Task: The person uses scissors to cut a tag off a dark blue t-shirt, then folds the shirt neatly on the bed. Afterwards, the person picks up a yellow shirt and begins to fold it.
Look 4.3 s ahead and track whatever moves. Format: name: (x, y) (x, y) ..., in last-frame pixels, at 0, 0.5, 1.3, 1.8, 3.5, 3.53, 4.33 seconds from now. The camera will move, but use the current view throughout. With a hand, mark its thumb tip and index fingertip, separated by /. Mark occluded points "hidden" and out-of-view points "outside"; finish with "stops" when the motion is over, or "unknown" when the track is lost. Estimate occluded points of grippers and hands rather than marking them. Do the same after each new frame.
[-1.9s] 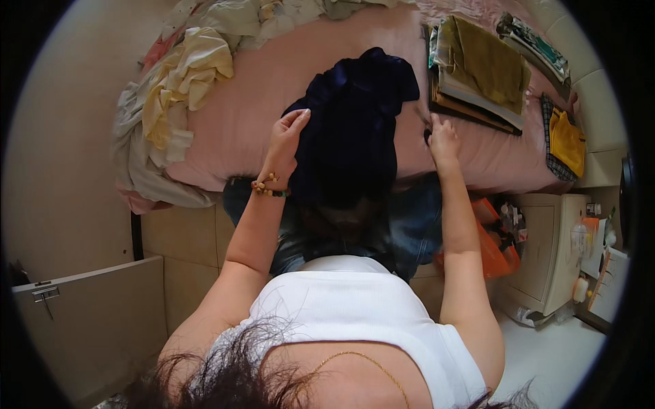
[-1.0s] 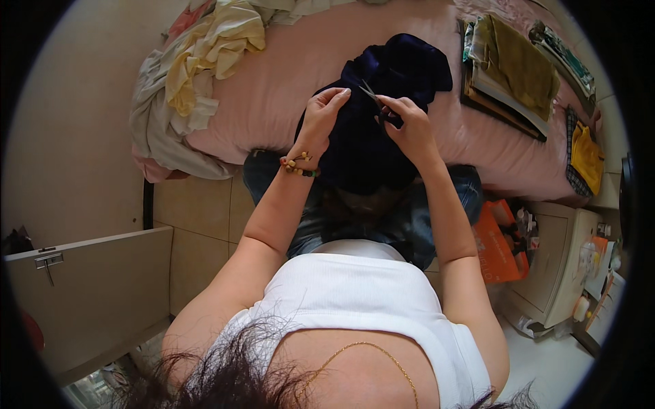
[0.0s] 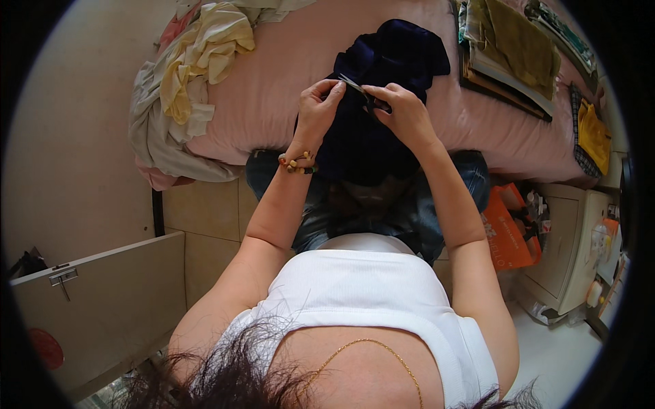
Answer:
black-handled scissors: (365, 96) (365, 96) (448, 107) (380, 82) (420, 92) (419, 92) (389, 77)
left hand: (343, 85)/(346, 84) (342, 84)/(346, 84) (339, 83)/(342, 81) (351, 84)/(352, 82) (302, 89)/(306, 82) (302, 91)/(306, 81) (329, 75)/(330, 72)
right hand: (377, 110)/(366, 88) (377, 109)/(365, 88) (447, 115)/(452, 95) (365, 85)/(373, 63) (415, 99)/(422, 87) (414, 98)/(421, 87) (383, 88)/(391, 70)

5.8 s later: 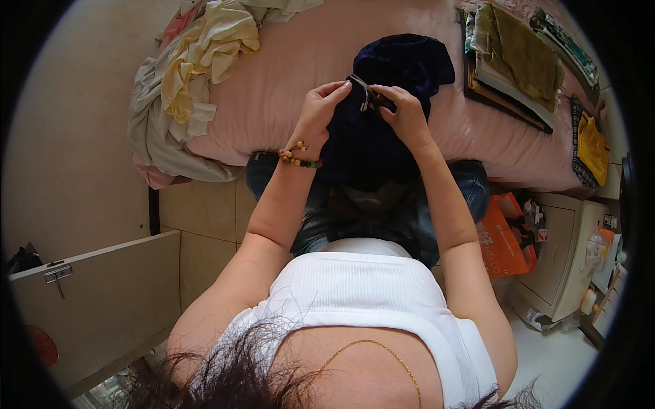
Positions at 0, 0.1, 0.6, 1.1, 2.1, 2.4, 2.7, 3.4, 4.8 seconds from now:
dark blue t-shirt: (377, 115) (377, 115) (376, 115) (380, 112) (378, 112) (371, 112) (367, 111) (373, 113) (376, 131)
black-handled scissors: (374, 94) (373, 94) (373, 94) (415, 97) (474, 122) (443, 102) (390, 70) (374, 95) (401, 92)
left hand: (348, 85)/(352, 84) (348, 84)/(352, 84) (348, 84)/(351, 84) (346, 84)/(349, 84) (326, 93)/(328, 92) (309, 94)/(307, 93) (312, 95)/(310, 91) (360, 83)/(359, 83) (364, 88)/(364, 85)
right hand: (381, 107)/(372, 86) (380, 107)/(372, 86) (380, 106)/(373, 87) (417, 110)/(416, 89) (477, 127)/(481, 108) (434, 105)/(440, 95) (389, 78)/(394, 62) (369, 102)/(376, 86) (400, 105)/(401, 82)

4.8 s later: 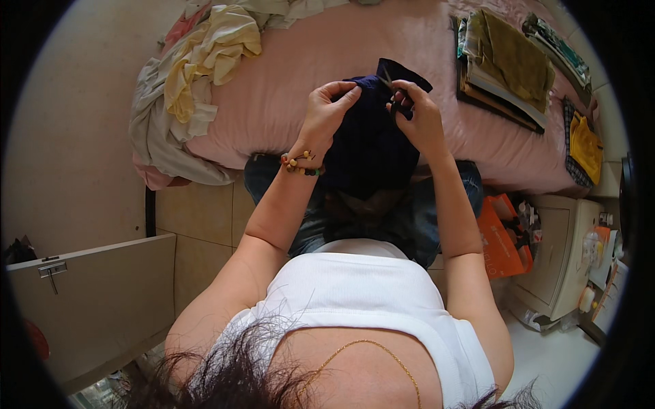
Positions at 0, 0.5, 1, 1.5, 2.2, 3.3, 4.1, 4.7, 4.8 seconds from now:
dark blue t-shirt: (370, 131) (372, 131) (371, 131) (371, 131) (371, 131) (371, 132) (372, 130) (367, 125) (354, 118)
black-handled scissors: (395, 94) (386, 100) (383, 100) (383, 100) (386, 99) (387, 99) (410, 93) (467, 119) (472, 118)
left hand: (360, 90)/(360, 87) (362, 90)/(362, 89) (362, 93)/(361, 90) (361, 93)/(360, 90) (362, 93)/(361, 90) (362, 94)/(361, 91) (357, 91)/(357, 89) (320, 73)/(319, 70) (292, 61)/(291, 58)
right hand: (393, 107)/(395, 84) (395, 115)/(384, 91) (394, 116)/(382, 92) (393, 115)/(382, 93) (398, 113)/(384, 91) (399, 114)/(385, 92) (416, 107)/(411, 87) (469, 126)/(473, 113) (475, 122)/(476, 111)

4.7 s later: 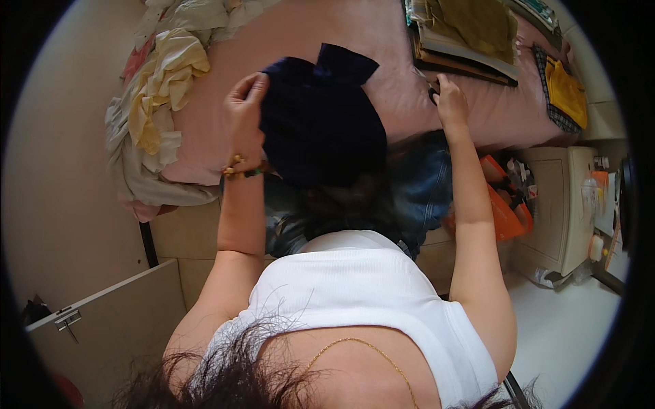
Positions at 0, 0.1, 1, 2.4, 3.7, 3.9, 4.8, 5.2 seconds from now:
dark blue t-shirt: (322, 118) (308, 113) (284, 121) (286, 126) (245, 34) (264, 31) (292, 28) (310, 56)
left hand: (264, 77)/(263, 74) (233, 73)/(233, 69) (223, 72)/(224, 70) (232, 77)/(234, 74) (113, 25)/(110, 22) (113, 8)/(107, 4) outside outside
right hand: (436, 94)/(438, 79) (442, 88)/(441, 77) (417, 93)/(421, 91) (387, 113)/(386, 111) unknown

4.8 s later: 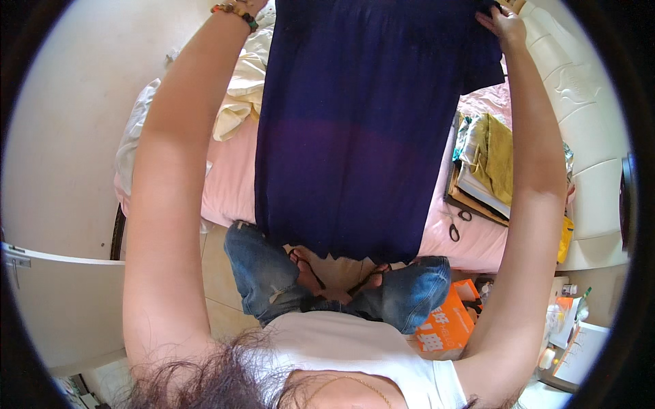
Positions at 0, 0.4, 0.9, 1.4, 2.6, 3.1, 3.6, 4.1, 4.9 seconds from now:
dark blue t-shirt: (356, 123) (350, 146) (350, 151) (345, 165) (363, 159) (360, 156) (356, 157) (348, 160) (349, 160)
left hand: outside (302, 37)/(296, 36) (272, 120)/(267, 111) (273, 191)/(264, 188) (317, 144)/(313, 129) (313, 105)/(304, 92) (277, 139)/(276, 139) (287, 187)/(276, 181) (256, 186)/(258, 187)
right hand: (481, 3)/(478, 2) (440, 54)/(441, 55) (427, 137)/(426, 129) (416, 214)/(421, 210) (411, 201)/(413, 194) (409, 193)/(411, 183) (448, 214)/(452, 207) (439, 212)/(451, 200) (366, 180)/(368, 167)

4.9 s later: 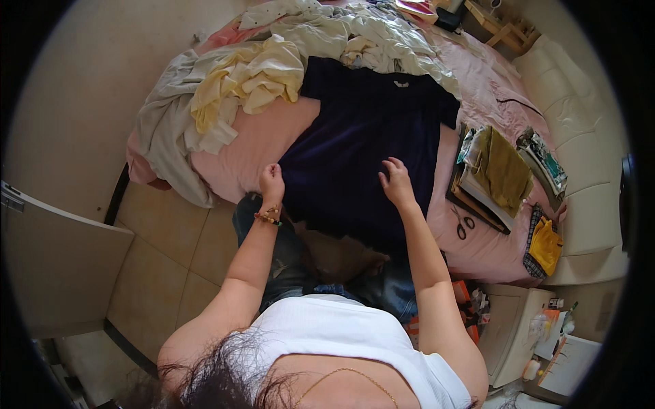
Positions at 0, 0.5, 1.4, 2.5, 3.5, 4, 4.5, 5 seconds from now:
dark blue t-shirt: (366, 155) (366, 156) (352, 156) (356, 155) (356, 155) (346, 149) stops
left hand: (278, 163)/(278, 166) (313, 114)/(312, 111) (291, 56)/(288, 47) (345, 141)/(345, 121) (289, 180)/(277, 178) (294, 188)/(284, 183) stops
right hand: (382, 173)/(385, 162) (430, 159)/(430, 153) (429, 122)/(431, 112) (372, 167)/(374, 144) (376, 177)/(381, 162) (306, 75)/(304, 68) (315, 64)/(320, 66) (313, 82)/(313, 75)

